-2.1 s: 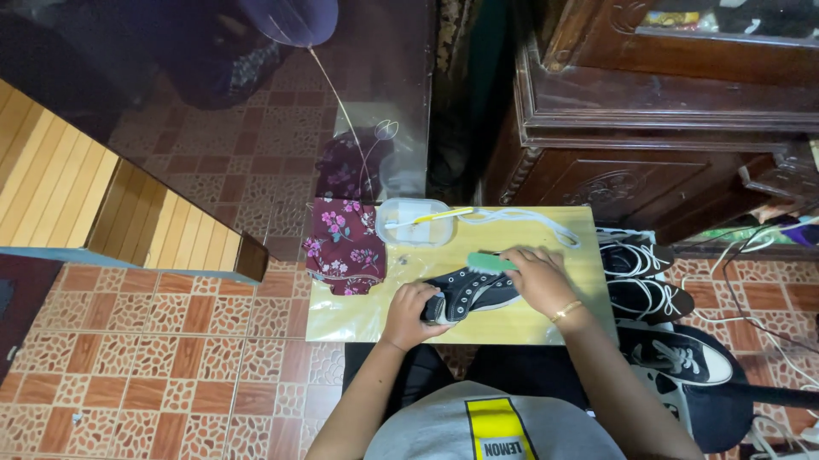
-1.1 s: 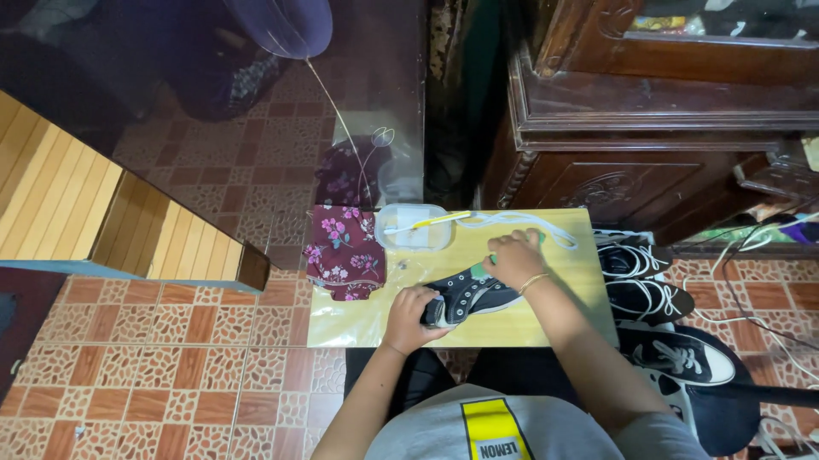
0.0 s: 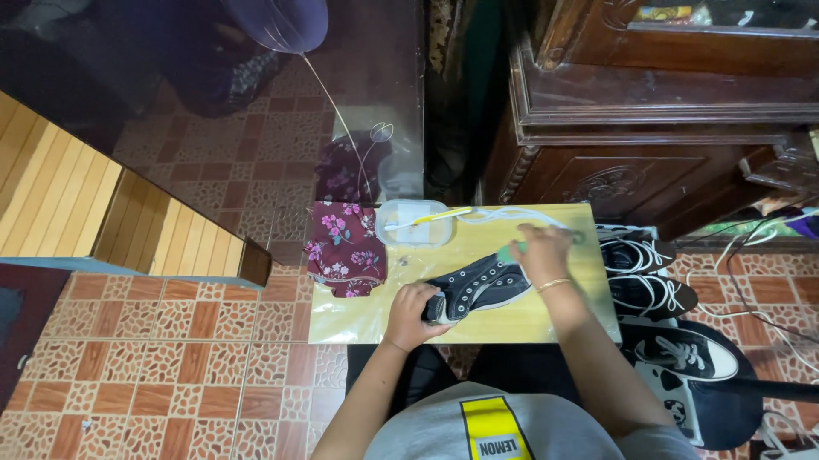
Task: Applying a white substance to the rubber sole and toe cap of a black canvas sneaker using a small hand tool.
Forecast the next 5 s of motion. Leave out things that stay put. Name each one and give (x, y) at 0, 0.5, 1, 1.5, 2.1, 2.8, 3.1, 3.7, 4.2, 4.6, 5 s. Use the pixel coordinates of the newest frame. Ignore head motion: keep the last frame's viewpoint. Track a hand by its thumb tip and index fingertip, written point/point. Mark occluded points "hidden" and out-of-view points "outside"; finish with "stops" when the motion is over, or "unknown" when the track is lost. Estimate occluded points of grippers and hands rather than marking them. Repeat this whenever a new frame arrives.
green scrub brush: (534, 248) (569, 261) (570, 272) (564, 275) (549, 280) (549, 287) (529, 296) (518, 287) (512, 287) (517, 293) (538, 284)
right hand: (512, 242)/(519, 228) (548, 251)/(554, 244) (546, 261)/(547, 254) (542, 264)/(545, 255) (525, 272)/(539, 255) (526, 282)/(536, 266) (507, 292)/(511, 275) (493, 297)/(500, 261) (480, 300)/(486, 261) (487, 300)/(498, 267) (508, 287)/(523, 256)

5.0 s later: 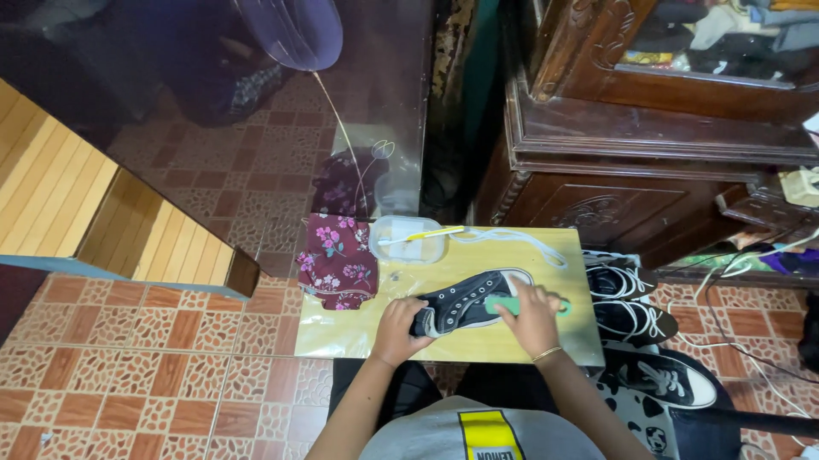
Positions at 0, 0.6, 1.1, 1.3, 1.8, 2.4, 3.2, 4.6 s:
green scrub brush: (523, 305) (516, 313) (520, 309) (526, 304) (515, 307) (500, 315) (497, 317) (498, 309)
right hand: (494, 307)/(510, 277) (489, 314)/(501, 284) (491, 311)/(503, 280) (498, 300)/(519, 273) (488, 310)/(505, 273) (471, 323)/(481, 285) (465, 325)/(472, 288) (470, 313)/(481, 278)

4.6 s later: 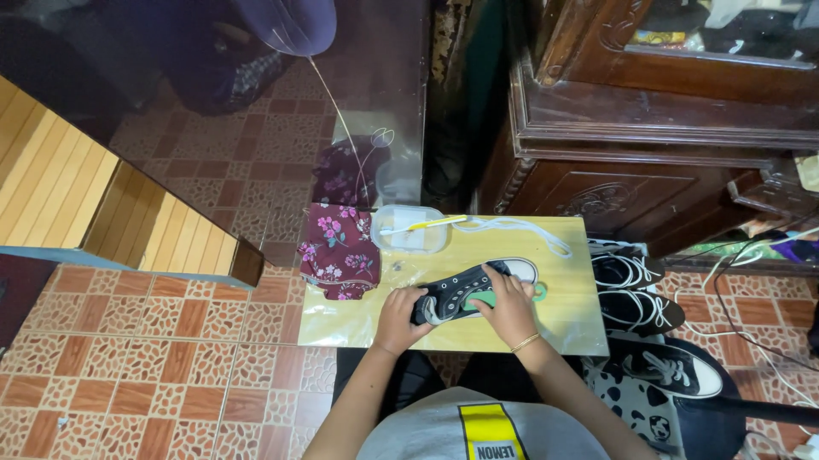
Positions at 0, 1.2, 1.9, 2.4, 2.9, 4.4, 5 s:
green scrub brush: (502, 298) (527, 293) (525, 299) (541, 294) (529, 298) (491, 305) (486, 316)
left hand: (437, 316)/(429, 290) (437, 315)/(428, 289) (435, 315)/(428, 289) (436, 313)/(427, 288) (425, 292)/(412, 287) stops
right hand: (474, 302)/(485, 267) (500, 294)/(514, 262) (501, 299)/(511, 270) (514, 291)/(529, 265) (503, 297)/(510, 269) (466, 310)/(471, 273) (476, 326)/(470, 305)

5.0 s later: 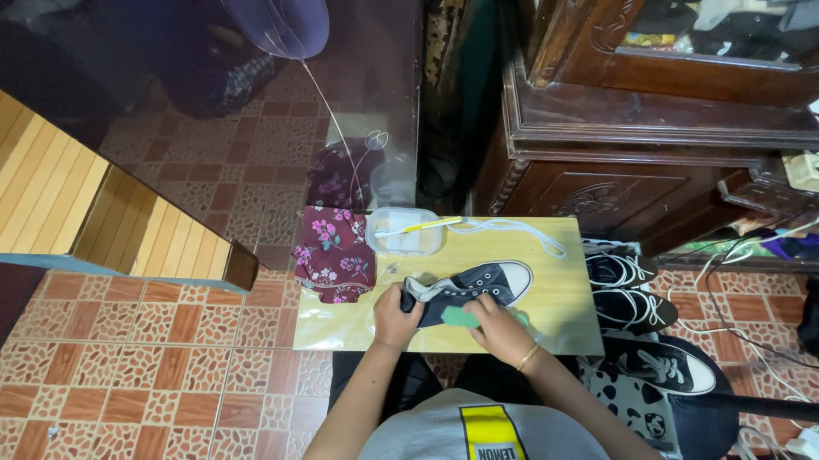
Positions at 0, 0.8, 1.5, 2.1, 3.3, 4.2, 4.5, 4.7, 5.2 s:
green scrub brush: (481, 318) (473, 306) (458, 306) (443, 315) (438, 325) (443, 289) (433, 295) stops
left hand: (422, 297)/(408, 289) (424, 293)/(408, 290) (413, 294)/(409, 288) (400, 297)/(412, 287) (388, 297)/(409, 284) (426, 327)/(428, 320) stops
right hand: (472, 329)/(465, 308) (460, 315)/(454, 299) (445, 315)/(437, 303) (429, 324)/(418, 311) (427, 332)/(418, 325) (427, 295)/(422, 287) (419, 307)/(408, 300) (419, 302)/(411, 295) (417, 300)/(409, 295)

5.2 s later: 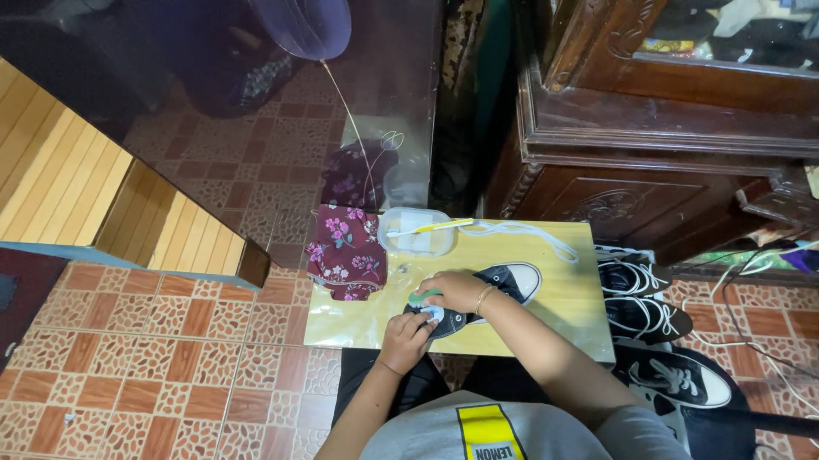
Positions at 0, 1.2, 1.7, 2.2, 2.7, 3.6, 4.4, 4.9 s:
green scrub brush: (443, 295) (453, 289) (465, 289) (477, 279) (482, 284) (491, 287) (512, 278) (534, 269)
left hand: (436, 328)/(435, 324) (429, 323)/(433, 318) (427, 322)/(434, 317) (427, 323)/(433, 318) (428, 323)/(434, 318) (427, 324)/(422, 301) stops
right hand: (426, 301)/(418, 296) (438, 291)/(431, 286) (449, 291)/(442, 285) (461, 283)/(455, 272) (465, 288)/(460, 275) (476, 288)/(471, 271) (497, 278)/(494, 262) (520, 266)/(519, 251)

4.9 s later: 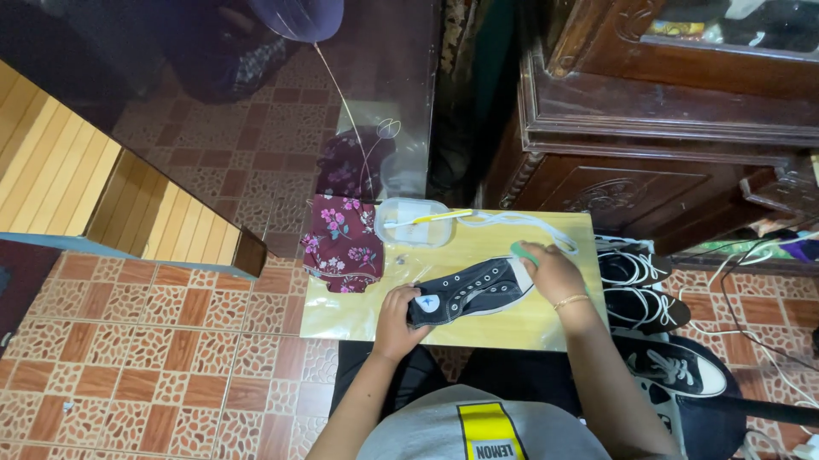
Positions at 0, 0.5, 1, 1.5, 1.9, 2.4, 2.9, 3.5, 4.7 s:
green scrub brush: (536, 262) (532, 269) (541, 273) (530, 286) (540, 285) (544, 279) (530, 279) stops
right hand: (523, 259)/(521, 244) (519, 267)/(515, 250) (527, 269)/(526, 252) (517, 286)/(518, 267) (526, 284)/(526, 266) (530, 275)/(529, 256) (517, 276)/(514, 257) (525, 279)/(518, 258) (524, 279)/(518, 260)

